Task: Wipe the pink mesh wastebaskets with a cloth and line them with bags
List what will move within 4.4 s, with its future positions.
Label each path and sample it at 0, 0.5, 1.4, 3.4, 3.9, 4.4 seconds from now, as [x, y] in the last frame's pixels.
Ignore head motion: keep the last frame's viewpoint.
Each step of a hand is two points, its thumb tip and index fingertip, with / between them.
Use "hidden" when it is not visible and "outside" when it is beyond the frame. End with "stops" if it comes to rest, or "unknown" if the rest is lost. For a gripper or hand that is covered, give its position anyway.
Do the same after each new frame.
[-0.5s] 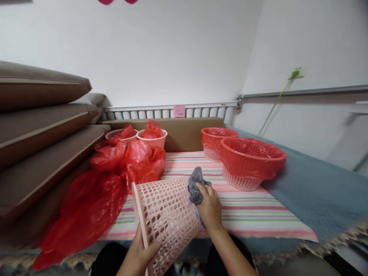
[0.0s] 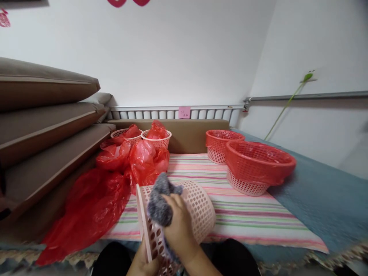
pink mesh wastebasket: [175, 219] [169, 229] [167, 228] [174, 223] [174, 226] [175, 228]
gray cloth: [162, 202] [194, 197] [183, 204] [206, 198] [143, 216] [205, 201]
left hand: [160, 254]/[159, 226] [163, 265]/[166, 237] [158, 272]/[165, 234] [162, 245]/[154, 206] unknown
right hand: [165, 219]/[159, 196] [202, 206]/[193, 192] [184, 229]/[179, 199] [208, 204]/[206, 189] [151, 241]/[140, 210] [211, 210]/[207, 191]

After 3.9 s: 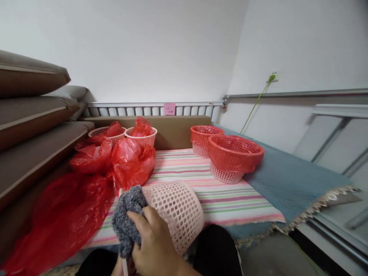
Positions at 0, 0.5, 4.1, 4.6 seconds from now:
pink mesh wastebasket: [162, 223] [163, 225] [163, 211] [161, 216]
gray cloth: [129, 218] [192, 194] [146, 203] [193, 190]
right hand: [138, 243]/[125, 212] [198, 202]/[194, 184] [160, 222]/[146, 198] [196, 198]/[193, 183]

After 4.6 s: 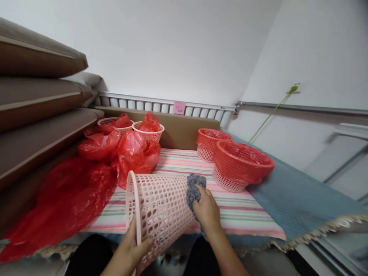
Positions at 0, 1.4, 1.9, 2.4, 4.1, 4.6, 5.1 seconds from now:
gray cloth: [195, 192] [199, 192] [141, 199] [194, 188] [191, 190] [142, 199] [196, 192]
right hand: [198, 200]/[195, 185] [204, 193]/[202, 182] [154, 220]/[141, 196] [198, 192]/[193, 180] [193, 198]/[190, 182] [153, 217]/[142, 193] [201, 203]/[198, 186]

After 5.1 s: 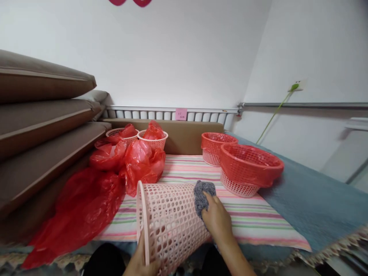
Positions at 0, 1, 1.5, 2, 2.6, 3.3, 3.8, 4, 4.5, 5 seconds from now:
pink mesh wastebasket: [174, 223] [171, 226] [169, 228] [171, 227] [174, 226] [161, 219] [163, 213] [163, 215] [161, 220] [165, 218]
gray cloth: [204, 198] [189, 201] [187, 198] [147, 210] [205, 199] [195, 205] [143, 211] [151, 208] [192, 195] [143, 209]
right hand: [209, 209]/[205, 192] [194, 218]/[187, 198] [192, 212]/[186, 194] [158, 231]/[144, 207] [209, 209]/[205, 194] [199, 209]/[200, 188] [154, 232]/[148, 204] [163, 231]/[155, 203] [196, 205]/[194, 188] [153, 229]/[144, 204]

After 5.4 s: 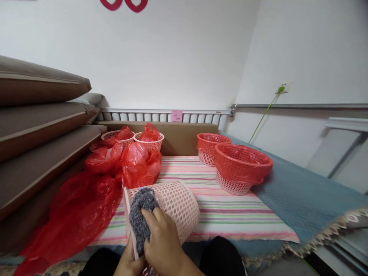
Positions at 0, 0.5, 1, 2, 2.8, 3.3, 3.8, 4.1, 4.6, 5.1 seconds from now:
pink mesh wastebasket: [162, 219] [158, 223] [158, 224] [156, 227] [158, 233] [158, 232] [164, 228] [163, 231] stops
gray cloth: [142, 212] [190, 197] [137, 218] [191, 205] [178, 202] [172, 212] [131, 225] [195, 208] [127, 224] [191, 208]
left hand: [150, 246]/[144, 221] [151, 256]/[149, 222] unknown
right hand: [150, 236]/[142, 210] [195, 203]/[192, 190] [147, 242]/[135, 215] [192, 209]/[189, 196] [185, 215]/[178, 202] [181, 229]/[170, 214] [138, 243]/[128, 216] [196, 201]/[194, 189] [135, 234]/[130, 214] [194, 204]/[192, 191]

